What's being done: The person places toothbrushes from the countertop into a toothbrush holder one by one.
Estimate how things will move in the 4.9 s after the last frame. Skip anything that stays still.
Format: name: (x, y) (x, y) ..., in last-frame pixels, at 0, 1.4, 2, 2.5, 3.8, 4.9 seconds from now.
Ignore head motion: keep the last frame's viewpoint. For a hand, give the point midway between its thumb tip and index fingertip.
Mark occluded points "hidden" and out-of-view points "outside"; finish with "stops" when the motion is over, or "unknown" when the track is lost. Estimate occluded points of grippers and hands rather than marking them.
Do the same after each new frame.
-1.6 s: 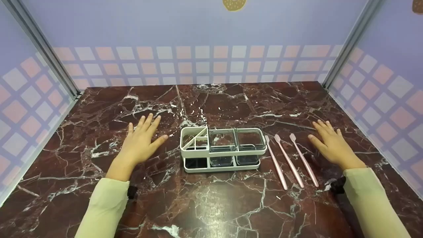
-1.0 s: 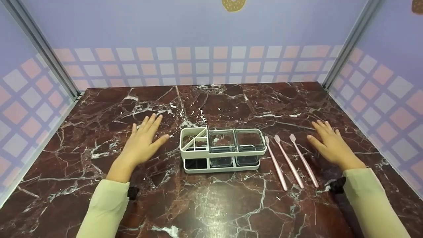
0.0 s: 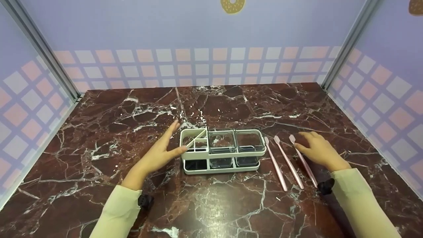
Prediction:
pink toothbrush: (304, 161) (304, 161) (303, 150) (296, 124) (236, 98) (205, 126)
left hand: (179, 130) (188, 138) stops
right hand: (294, 135) (294, 146) (294, 136) (287, 107) (236, 90) (204, 119)

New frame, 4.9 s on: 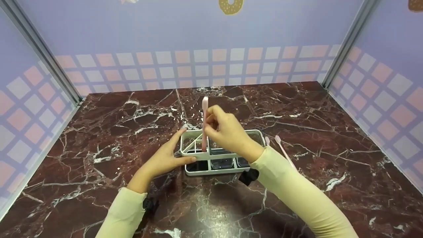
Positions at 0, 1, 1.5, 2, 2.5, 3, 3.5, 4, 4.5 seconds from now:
pink toothbrush: (205, 127) (199, 141) stops
right hand: (204, 121) (197, 135) (196, 133) (197, 130) (229, 109) (267, 109) (276, 128) (280, 139) (278, 144)

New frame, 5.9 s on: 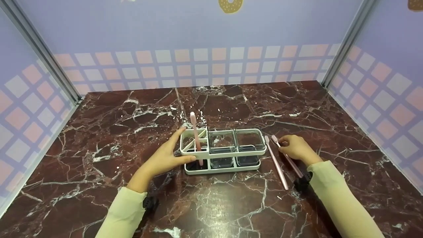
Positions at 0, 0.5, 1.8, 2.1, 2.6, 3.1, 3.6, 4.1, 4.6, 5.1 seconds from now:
pink toothbrush: (290, 160) (290, 157) (232, 115) (224, 111) (214, 119) (205, 139) stops
right hand: (277, 142) (277, 138) (228, 94) (223, 94) (215, 106) (204, 125) (205, 127) (205, 126) (231, 108) (266, 114)

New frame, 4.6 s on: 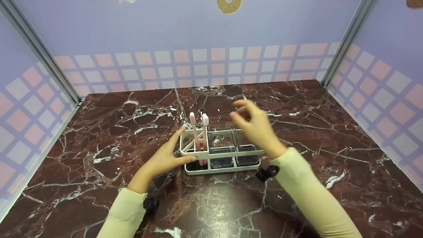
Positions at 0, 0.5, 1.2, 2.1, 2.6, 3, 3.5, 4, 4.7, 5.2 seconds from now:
pink toothbrush: (275, 160) (275, 160) (278, 163) (280, 163) (278, 160) (278, 146) (260, 120) (218, 109) (198, 130) (198, 143)
right hand: (230, 108) (266, 113) (267, 139) (268, 144) (268, 140) (267, 127) (250, 104) (215, 102) (193, 120) (192, 134)

